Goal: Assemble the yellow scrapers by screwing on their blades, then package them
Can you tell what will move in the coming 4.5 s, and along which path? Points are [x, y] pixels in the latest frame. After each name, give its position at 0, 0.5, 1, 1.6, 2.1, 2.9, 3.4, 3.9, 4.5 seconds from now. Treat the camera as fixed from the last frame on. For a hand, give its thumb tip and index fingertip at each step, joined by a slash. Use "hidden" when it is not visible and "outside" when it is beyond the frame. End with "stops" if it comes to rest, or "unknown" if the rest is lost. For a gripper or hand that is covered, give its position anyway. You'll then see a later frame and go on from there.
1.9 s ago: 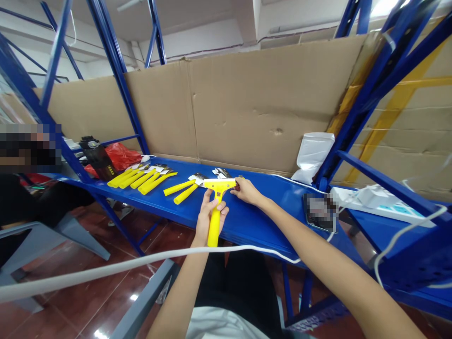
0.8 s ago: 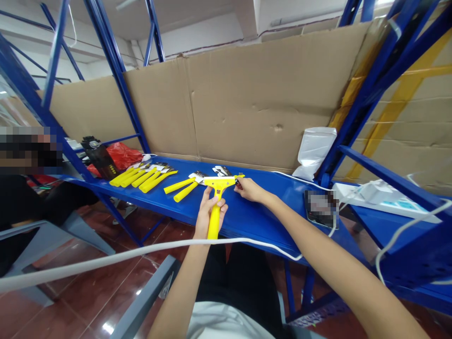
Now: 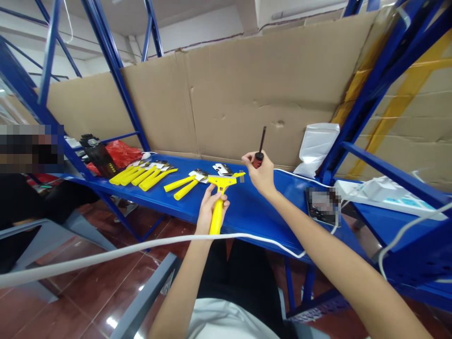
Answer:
red and black screwdriver: [258, 157] [254, 160] [237, 171] stops
right hand: [244, 157]/[250, 163] [237, 160]/[245, 165] [220, 179]/[230, 179] [219, 181]/[226, 181] stops

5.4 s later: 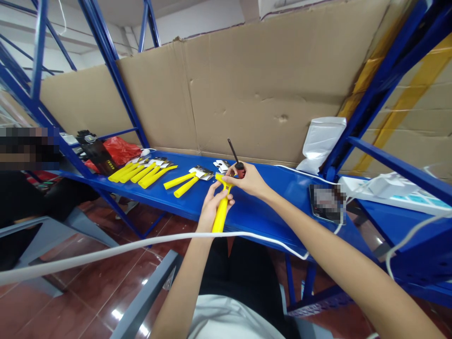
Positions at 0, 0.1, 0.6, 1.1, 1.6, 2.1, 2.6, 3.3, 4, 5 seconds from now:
red and black screwdriver: [239, 168] [239, 168] [238, 168] [240, 170] [268, 150] [279, 145] [281, 141] [269, 155] [261, 161] [262, 162]
left hand: [230, 189]/[223, 180] [230, 189]/[223, 180] [230, 189]/[223, 180] [231, 190]/[224, 180] [221, 191]/[214, 181] [221, 192]/[215, 181] [223, 191]/[216, 181] [224, 188]/[218, 179] stops
right hand: [220, 178]/[228, 177] [220, 178]/[228, 177] [220, 179]/[228, 177] [222, 181]/[237, 178] [254, 152]/[263, 150] [269, 152]/[281, 143] [274, 147]/[281, 139] [269, 147]/[282, 138] [256, 158]/[269, 146] [258, 156]/[271, 146]

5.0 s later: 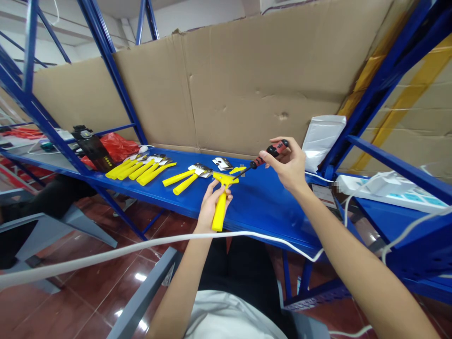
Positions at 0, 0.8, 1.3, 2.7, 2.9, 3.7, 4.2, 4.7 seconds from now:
yellow scraper: [222, 200] [221, 199] [221, 200] [221, 200] [221, 201] [222, 201] [221, 202] [245, 197]
red and black screwdriver: [262, 159] [261, 159] [261, 160] [260, 161] [260, 161] [253, 157] [238, 149] [260, 150]
left hand: [226, 185]/[218, 175] [224, 186]/[218, 176] [224, 185]/[218, 176] [224, 186]/[218, 176] [225, 185]/[218, 176] [225, 186]/[220, 178] [225, 186]/[220, 179] [250, 183]/[243, 174]
right hand: [259, 153]/[271, 144] [255, 157]/[270, 143] [255, 156]/[269, 143] [255, 156]/[270, 143] [256, 157]/[270, 144] [245, 158]/[257, 139] [229, 157]/[240, 142] [253, 158]/[258, 146]

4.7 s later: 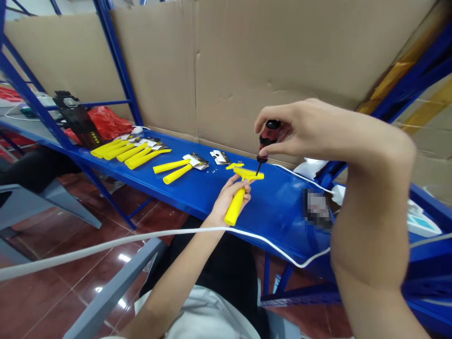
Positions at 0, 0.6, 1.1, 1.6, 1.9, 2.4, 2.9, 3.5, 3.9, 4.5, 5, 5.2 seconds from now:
red and black screwdriver: [265, 147] [269, 148] [270, 146] [276, 145] [276, 146] [278, 147] [276, 146] [274, 146] stops
right hand: [256, 155]/[262, 143] [264, 155]/[261, 141] [261, 148]/[264, 140] [273, 153]/[270, 143] [272, 152]/[273, 141] [273, 154]/[278, 142] [270, 151]/[275, 139] [268, 147]/[275, 139] [266, 148]/[273, 138] [266, 153]/[268, 134] [267, 153]/[267, 138] [264, 150]/[269, 138]

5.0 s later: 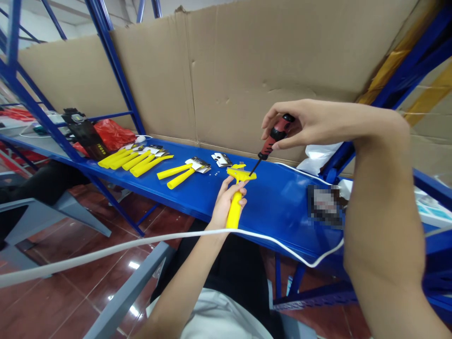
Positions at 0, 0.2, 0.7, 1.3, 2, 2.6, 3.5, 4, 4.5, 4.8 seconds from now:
right hand: [265, 152]/[265, 137] [262, 149]/[267, 137] [262, 149]/[266, 133] [264, 152]/[262, 135] [262, 154]/[259, 139] [258, 152]/[261, 139] stops

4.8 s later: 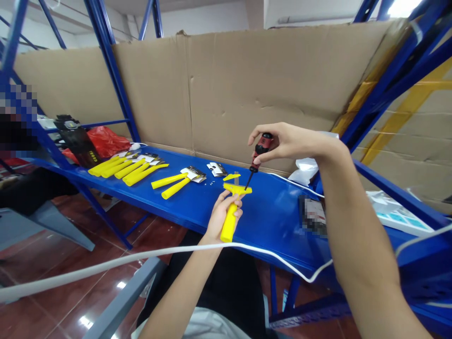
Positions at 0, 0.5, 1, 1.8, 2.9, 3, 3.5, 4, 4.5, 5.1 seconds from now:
red and black screwdriver: [258, 158] [255, 159] [257, 159] [267, 145] [271, 136] [272, 135] [253, 149] [253, 148] [248, 151] [267, 169]
left hand: [237, 195]/[231, 188] [237, 195]/[230, 189] [237, 195]/[230, 189] [236, 192]/[229, 185] [239, 192]/[231, 183] [239, 192]/[231, 184] [240, 192]/[234, 183] [240, 192]/[233, 184] [240, 192]/[232, 184] [251, 199]/[244, 189]
right hand: [251, 164]/[252, 150] [249, 166]/[249, 150] [252, 169]/[253, 157] [260, 149]/[268, 132] unknown

